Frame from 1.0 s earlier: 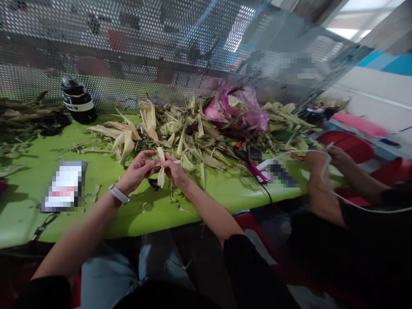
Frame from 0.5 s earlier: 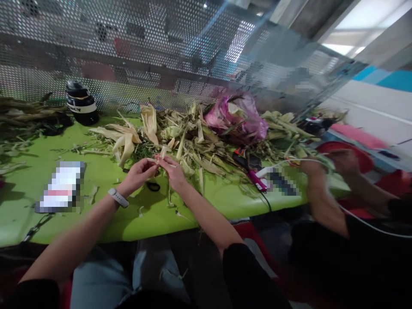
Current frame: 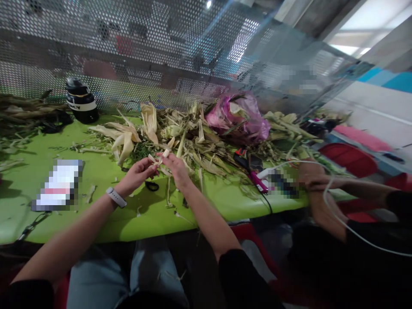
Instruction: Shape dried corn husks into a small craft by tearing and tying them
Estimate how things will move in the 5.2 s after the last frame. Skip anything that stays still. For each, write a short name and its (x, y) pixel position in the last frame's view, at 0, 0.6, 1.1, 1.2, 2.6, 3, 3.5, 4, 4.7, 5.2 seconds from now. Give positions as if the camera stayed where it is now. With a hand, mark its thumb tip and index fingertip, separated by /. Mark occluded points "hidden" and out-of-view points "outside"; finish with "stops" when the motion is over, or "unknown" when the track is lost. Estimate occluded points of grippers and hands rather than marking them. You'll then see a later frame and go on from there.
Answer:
small narrow corn husk strip: (161, 160) (159, 163) (156, 164) (155, 159) (148, 162) (149, 167) (151, 163) (152, 161) (153, 170) (154, 168)
left hand: (159, 166)/(159, 167) (155, 164)/(156, 166) (155, 165)/(153, 165) (151, 161)/(153, 160) (152, 161)/(145, 175) (152, 163)/(147, 174) (155, 167)/(149, 176) (157, 171)/(157, 172) (154, 168)/(158, 175) (157, 178)/(158, 177)
right hand: (165, 155)/(159, 156) (160, 158)/(160, 159) (162, 159)/(160, 160) (167, 159)/(162, 156) (151, 170)/(151, 168) (155, 167)/(152, 171) (157, 166)/(156, 170) (157, 164)/(158, 167) (156, 166)/(155, 166) (156, 165)/(158, 170)

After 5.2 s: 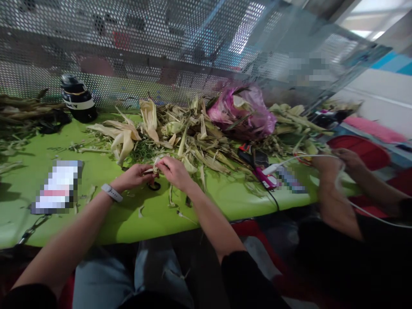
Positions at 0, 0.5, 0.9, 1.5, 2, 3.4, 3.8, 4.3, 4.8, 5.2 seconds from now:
small narrow corn husk strip: (154, 167) (158, 165) (154, 160) (153, 165) (158, 165) (137, 143) (134, 141) (138, 148) (144, 153) (156, 146)
left hand: (158, 177)/(159, 176) (157, 168)/(157, 171) (154, 157)/(150, 167) (160, 171)/(157, 173) (162, 174)/(163, 173) (134, 149)/(135, 144) (129, 145)/(130, 140) (134, 149)/(135, 147) (141, 154)/(142, 153) (152, 162)/(153, 163)
right hand: (156, 164)/(158, 169) (167, 152)/(165, 153) (164, 157)/(168, 158) (157, 162)/(161, 170) (156, 164)/(152, 163) (174, 148)/(173, 149) (186, 141)/(184, 141) (162, 154)/(158, 154) (173, 127)/(174, 127) (156, 145)/(159, 145)

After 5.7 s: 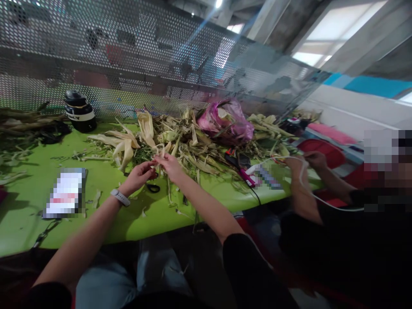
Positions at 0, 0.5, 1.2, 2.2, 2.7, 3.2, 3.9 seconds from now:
small narrow corn husk strip: (156, 160) (157, 154) (152, 152) hidden hidden hidden hidden
splayed bunch of pale corn husks: (124, 144) (124, 144) (124, 144) (124, 144) (121, 146) (136, 150) (158, 156)
left hand: (158, 171)/(159, 164) (156, 168)/(155, 164) (151, 162)/(149, 164) (160, 174)/(158, 178) (160, 177)/(159, 182) (158, 174)/(157, 177) (148, 159)/(151, 162)
right hand: (155, 156)/(156, 155) (188, 149)/(194, 143) (157, 185)/(156, 180) (160, 141)/(163, 147) (125, 147)/(123, 146) unknown

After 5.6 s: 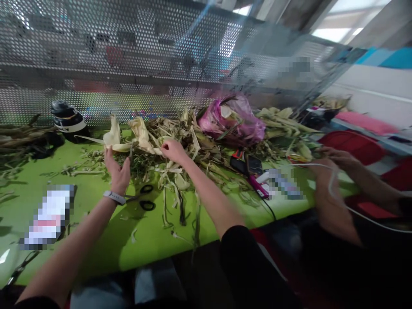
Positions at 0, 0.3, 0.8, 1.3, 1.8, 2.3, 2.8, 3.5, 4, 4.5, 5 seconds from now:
broad pale corn husk leaf: (148, 143) (160, 147) (143, 159) (151, 166) (155, 162) (156, 164) (163, 169) (155, 169) (134, 162) (137, 162) (147, 155)
left hand: (130, 159)/(114, 147) (152, 162)/(151, 160) (152, 165)/(151, 165) (158, 172)/(152, 166) (153, 172)/(148, 163) (150, 174)/(150, 165) (165, 186)/(160, 180) (162, 176)/(158, 181) (137, 160)/(135, 169) (140, 163)/(138, 171) (161, 162)/(158, 165)
right hand: (161, 149)/(162, 152) (171, 143)/(171, 146) (168, 167)/(167, 169) (161, 175)/(161, 178) (166, 171)/(165, 174) (164, 174)/(163, 176) (168, 182)/(168, 183) (178, 166)/(174, 168) (161, 162)/(159, 161) (163, 167)/(164, 167) (192, 137)/(192, 134)

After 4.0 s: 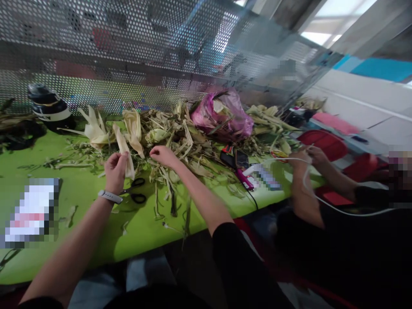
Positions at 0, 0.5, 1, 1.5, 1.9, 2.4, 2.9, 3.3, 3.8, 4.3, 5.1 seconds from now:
broad pale corn husk leaf: (125, 154) (128, 155) (139, 147) (141, 146) (141, 146) (143, 145) (139, 154) (146, 152) (143, 150) (134, 168) (137, 178)
short tapered corn husk piece: (188, 135) (188, 135) (188, 135) (188, 135) (188, 125) (159, 142) hidden hidden hidden hidden hidden
left hand: (128, 153)/(126, 162) (131, 155)/(128, 164) (153, 155)/(149, 158) (151, 154)/(147, 158) (156, 155)/(152, 158) (151, 149)/(150, 151) (140, 159)/(138, 161) (138, 170)/(140, 171) stops
right hand: (153, 155)/(151, 155) (155, 160)/(156, 160) (185, 129)/(185, 127) (192, 135)/(192, 129) (186, 136)/(186, 135) (162, 155)/(163, 155) (146, 172)/(149, 172) (159, 148)/(158, 148) (151, 157)/(152, 159) (143, 171)/(145, 172) (147, 167)/(151, 172)

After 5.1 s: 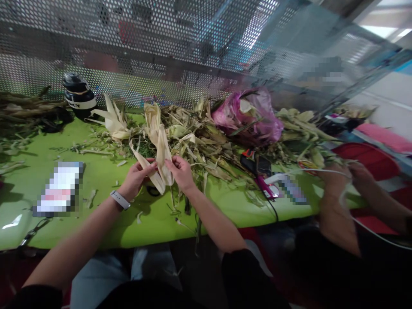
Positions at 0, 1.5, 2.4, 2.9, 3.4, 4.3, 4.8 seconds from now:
broad pale corn husk leaf: (154, 170) (153, 158) (156, 161) (158, 161) (158, 161) (156, 164) (143, 164)
long torn corn husk section: (164, 153) (176, 143) stops
left hand: (157, 164)/(155, 162) (154, 164)/(148, 158) (157, 166)/(155, 167) (158, 166)/(156, 169) (159, 168)/(156, 171) (157, 170)/(155, 172) (142, 160)/(140, 162)
right hand: (166, 160)/(169, 165) (160, 167)/(161, 171) (159, 168)/(160, 170) (161, 167)/(162, 166) (160, 166)/(163, 169) (161, 168)/(162, 171) (192, 160)/(185, 154)

